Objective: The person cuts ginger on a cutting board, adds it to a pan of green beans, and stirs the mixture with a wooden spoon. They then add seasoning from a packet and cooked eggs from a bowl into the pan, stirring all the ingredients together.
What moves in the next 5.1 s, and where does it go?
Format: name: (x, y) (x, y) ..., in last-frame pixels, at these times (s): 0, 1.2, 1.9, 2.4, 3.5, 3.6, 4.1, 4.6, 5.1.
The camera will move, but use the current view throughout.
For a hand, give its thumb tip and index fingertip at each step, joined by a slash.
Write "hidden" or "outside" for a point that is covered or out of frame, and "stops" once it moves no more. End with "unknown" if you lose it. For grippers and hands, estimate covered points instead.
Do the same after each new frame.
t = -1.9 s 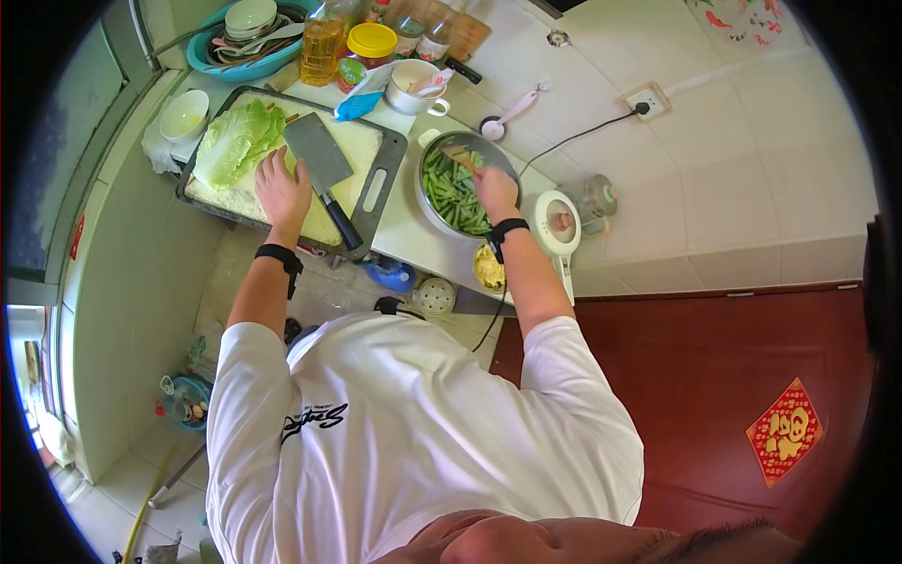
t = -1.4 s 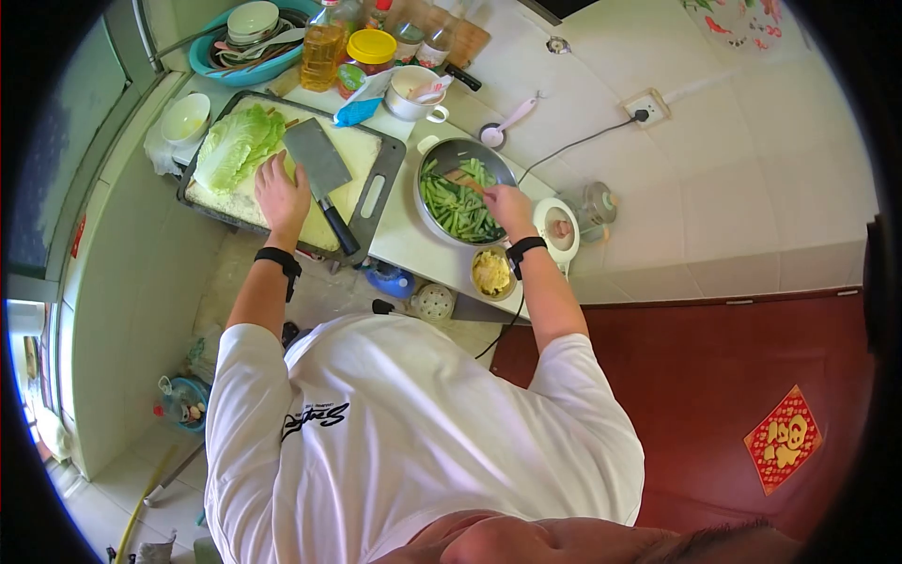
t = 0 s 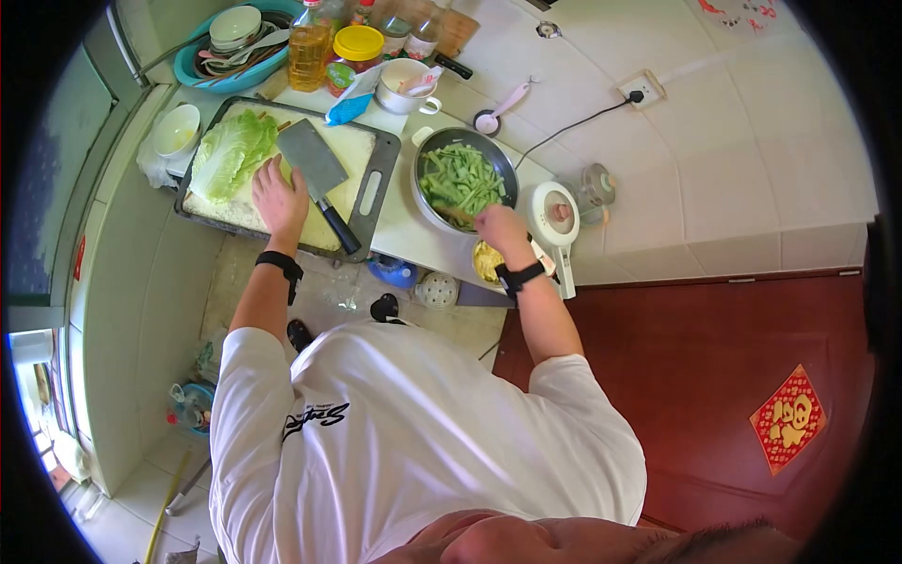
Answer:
wooden spatula: (464, 217) (479, 182) (473, 175) (488, 234) (461, 171) (454, 174) (481, 225) (468, 193) (459, 170)
right hand: (480, 221)/(483, 224) (483, 191)/(485, 191) (483, 186)/(484, 187) (500, 229)/(504, 227) (471, 184)/(472, 187) (462, 189)/(464, 190) (496, 230)/(501, 229) (481, 202)/(482, 203) (470, 186)/(472, 188)

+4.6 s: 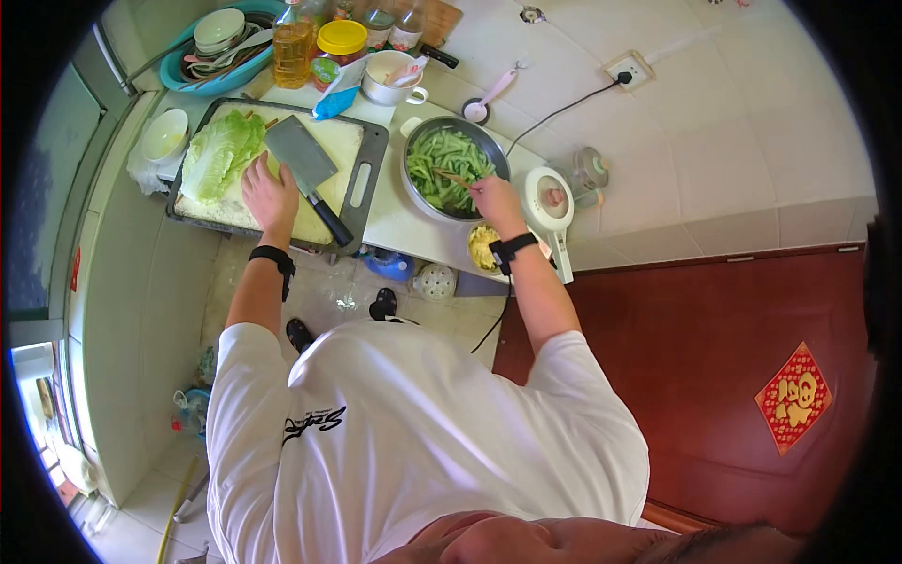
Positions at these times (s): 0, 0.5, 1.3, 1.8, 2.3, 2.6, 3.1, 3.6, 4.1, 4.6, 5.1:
wooden spatula: (459, 180) (449, 158) (451, 163) (488, 210) (516, 189) (493, 164) (483, 153) (501, 190) (478, 162) (465, 194) (472, 176)
right hand: (473, 189)/(473, 190) (460, 174)/(463, 176) (462, 174)/(463, 177) (504, 212)/(508, 211) (534, 191)/(535, 189) (518, 173)/(517, 166) (505, 160)/(503, 149) (520, 196)/(520, 190) (488, 171)/(492, 173) (477, 206)/(481, 207) (486, 188)/(490, 189)

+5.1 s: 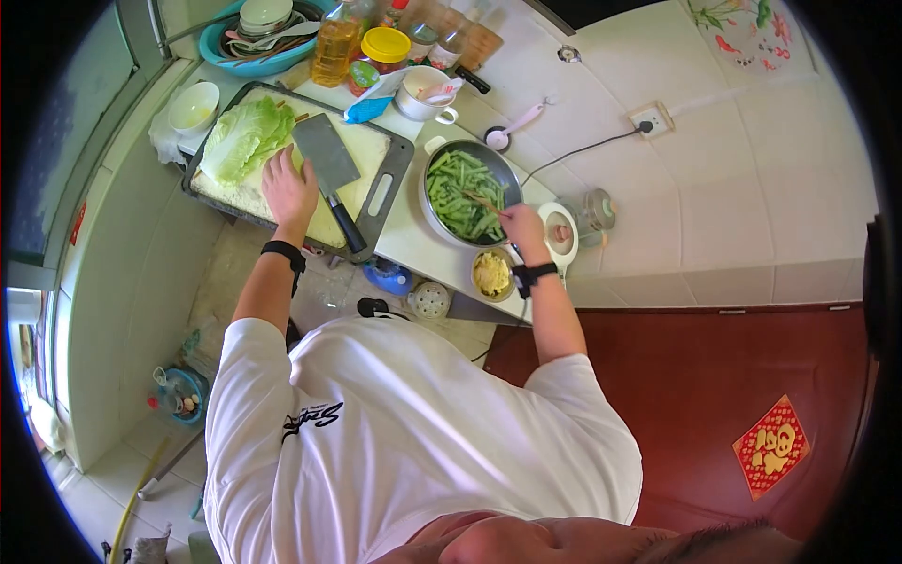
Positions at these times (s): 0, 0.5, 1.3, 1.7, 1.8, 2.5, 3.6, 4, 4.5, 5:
wooden spatula: (488, 203) (484, 191) (496, 208) (491, 206) (494, 213) (478, 194) (499, 212) (504, 206) (523, 213) (496, 191)
right hand: (500, 216)/(503, 218) (492, 202)/(493, 204) (505, 218)/(507, 216) (501, 220)/(502, 221) (506, 225)/(507, 226) (483, 209)/(485, 210) (514, 227)/(516, 224) (526, 215)/(524, 212) (543, 219)/(544, 216) (506, 204)/(508, 198)

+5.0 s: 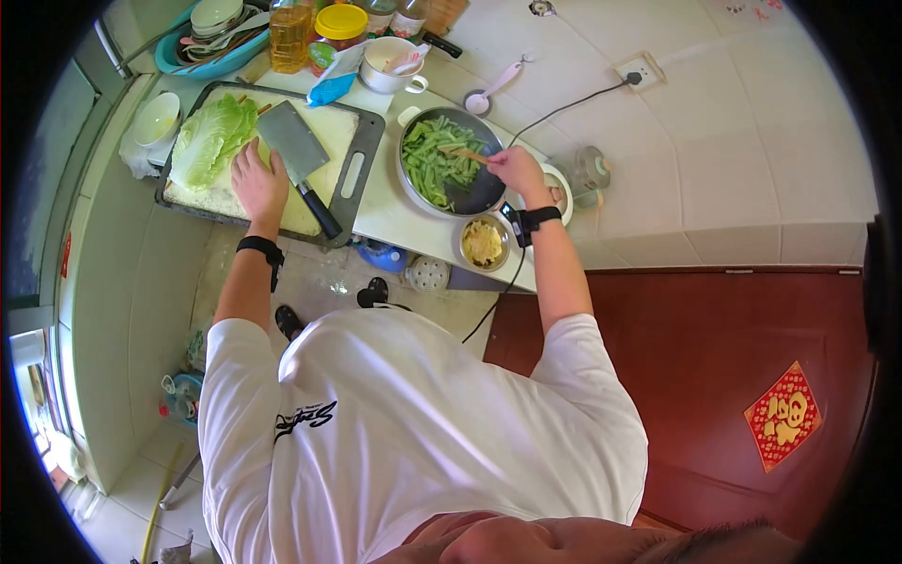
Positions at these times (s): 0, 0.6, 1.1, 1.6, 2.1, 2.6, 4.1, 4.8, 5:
wooden spatula: (476, 157) (485, 183) (484, 162) (479, 193) (486, 189) (550, 248) (214, 155) (196, 163) (213, 175)
small steel bowl: (483, 241) (483, 241) (483, 241) (483, 241) (483, 241) (483, 244) (229, 182) stops
left hand: (275, 152)/(255, 138) (275, 152)/(255, 138) (274, 152)/(255, 139) (275, 152)/(256, 138) (286, 164)/(271, 140) (470, 258)/(453, 241) (216, 203)/(226, 188) (217, 201)/(223, 181) (216, 202)/(221, 178)
right hand: (488, 169)/(491, 164) (496, 195)/(499, 190) (497, 198)/(491, 176) (490, 232)/(486, 207) (495, 234)/(491, 209) (567, 278)/(569, 264) (221, 121)/(231, 123) (205, 125)/(209, 131) (219, 142)/(224, 148)

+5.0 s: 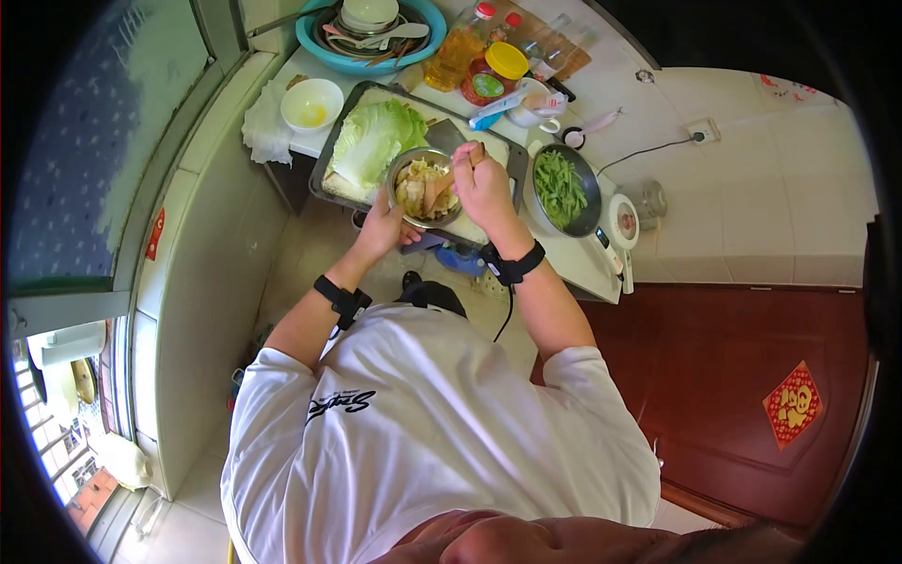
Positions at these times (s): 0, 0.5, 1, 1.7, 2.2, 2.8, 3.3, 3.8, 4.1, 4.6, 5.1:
wooden spatula: (443, 183) (433, 188) (438, 173) (446, 161) (454, 162) (459, 174) (459, 176) (477, 158) (467, 161) (450, 161) (463, 184)
left hand: (402, 203)/(396, 181) (400, 208)/(394, 180) (401, 207)/(399, 185) (388, 189)/(384, 166) (386, 189)/(383, 169) (385, 188)/(379, 169) (386, 187)/(381, 170) (387, 189)/(381, 173) (387, 189)/(382, 173) (396, 202)/(387, 180) (404, 209)/(388, 185)
right hand: (459, 157)/(455, 161) (446, 155)/(443, 159) (455, 155)/(451, 159) (460, 145)/(456, 145) (461, 149)/(461, 147) (463, 160)/(463, 159) (469, 156)/(463, 162) (485, 144)/(481, 146) (475, 141)/(474, 141) (471, 138)/(464, 143) (480, 156)/(480, 155)

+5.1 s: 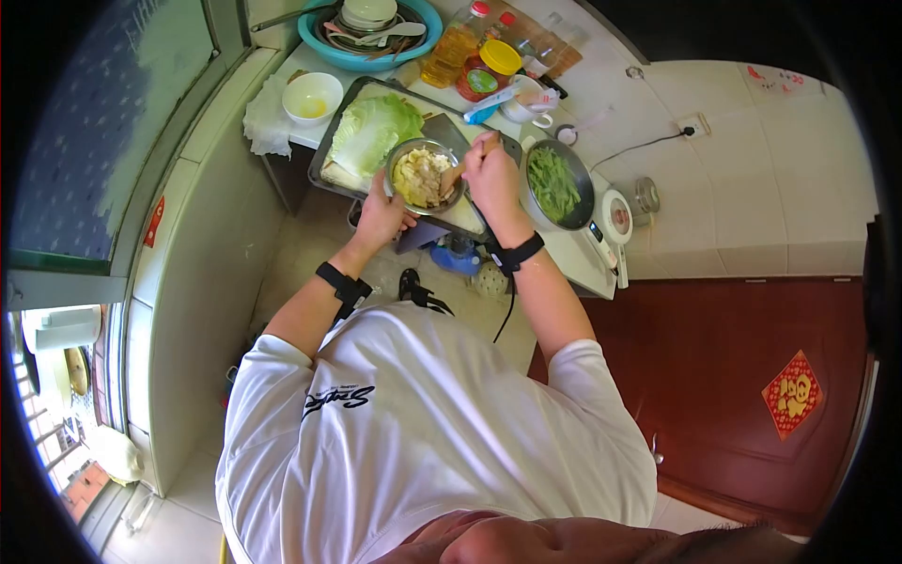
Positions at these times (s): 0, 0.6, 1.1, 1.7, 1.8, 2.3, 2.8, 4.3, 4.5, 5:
wooden spatula: (458, 171) (468, 145) (443, 159) (453, 170) (450, 171) (501, 171) (643, 238) (617, 211) (608, 214) (615, 224)
small steel bowl: (424, 176) (424, 175) (424, 176) (426, 176) (425, 176) (427, 177) (568, 176) (592, 168) (592, 168) (583, 175)
left hand: (401, 196)/(384, 174) (404, 196)/(383, 174) (404, 197)/(386, 172) (406, 196)/(392, 171) (404, 195)/(390, 170) (404, 196)/(390, 171) (558, 172)/(559, 153) (572, 169)/(596, 157) (570, 170)/(597, 161) (571, 175)/(574, 167)
right hand: (475, 143)/(475, 143) (486, 127)/(485, 129) (456, 140)/(456, 141) (468, 150)/(467, 151) (467, 152)/(467, 154) (535, 168)/(528, 164) (664, 264)/(657, 254) (611, 233)/(614, 223) (605, 234)/(607, 225) (613, 241)/(613, 233)

